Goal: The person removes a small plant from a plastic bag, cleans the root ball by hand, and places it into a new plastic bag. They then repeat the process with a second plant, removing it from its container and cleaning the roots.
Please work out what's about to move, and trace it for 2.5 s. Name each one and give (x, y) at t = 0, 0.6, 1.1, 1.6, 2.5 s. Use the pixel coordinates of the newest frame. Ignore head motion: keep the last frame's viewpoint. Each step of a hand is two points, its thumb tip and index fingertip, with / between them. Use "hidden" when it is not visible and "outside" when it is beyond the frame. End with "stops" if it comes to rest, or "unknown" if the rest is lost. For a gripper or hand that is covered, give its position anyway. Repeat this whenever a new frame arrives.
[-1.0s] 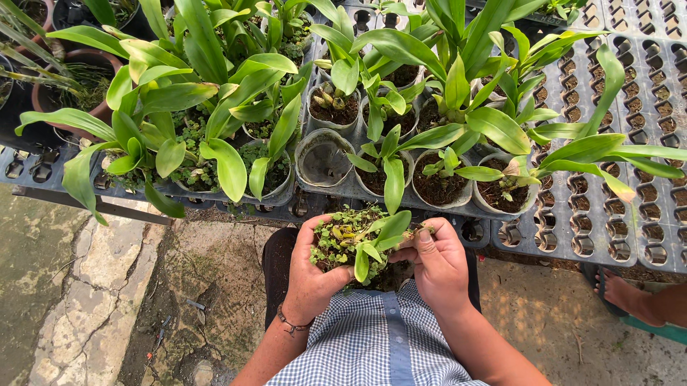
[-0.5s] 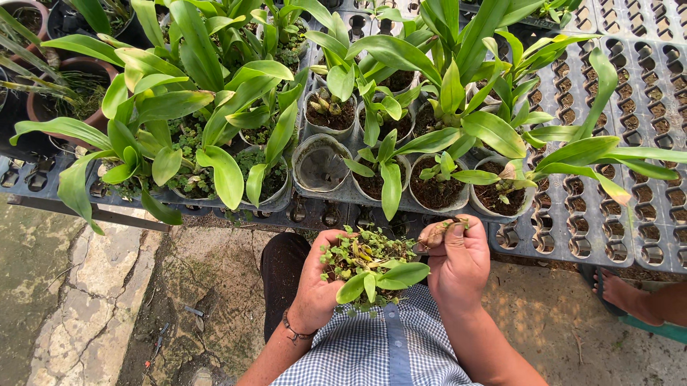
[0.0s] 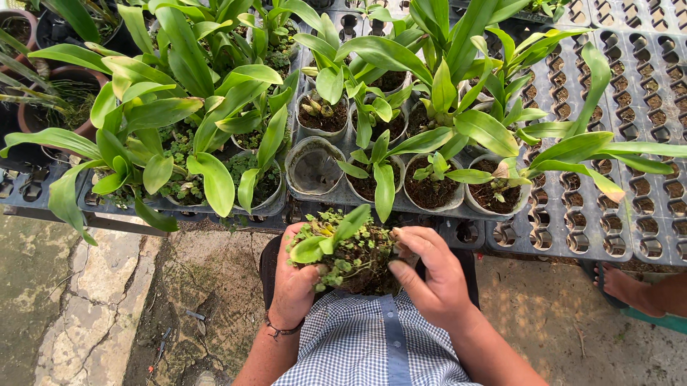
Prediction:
small leafy plant with weedy root ball: (349, 255) (359, 259) (361, 248) (347, 247) (347, 248)
left hand: (320, 271)/(316, 231) (331, 272)/(337, 235) (329, 260)/(330, 228) (358, 271)/(349, 244) (344, 274)/(328, 229)
right hand: (394, 265)/(398, 234) (429, 224)/(423, 227) (400, 245)/(398, 237) (393, 263)/(392, 268) (410, 244)/(404, 248)

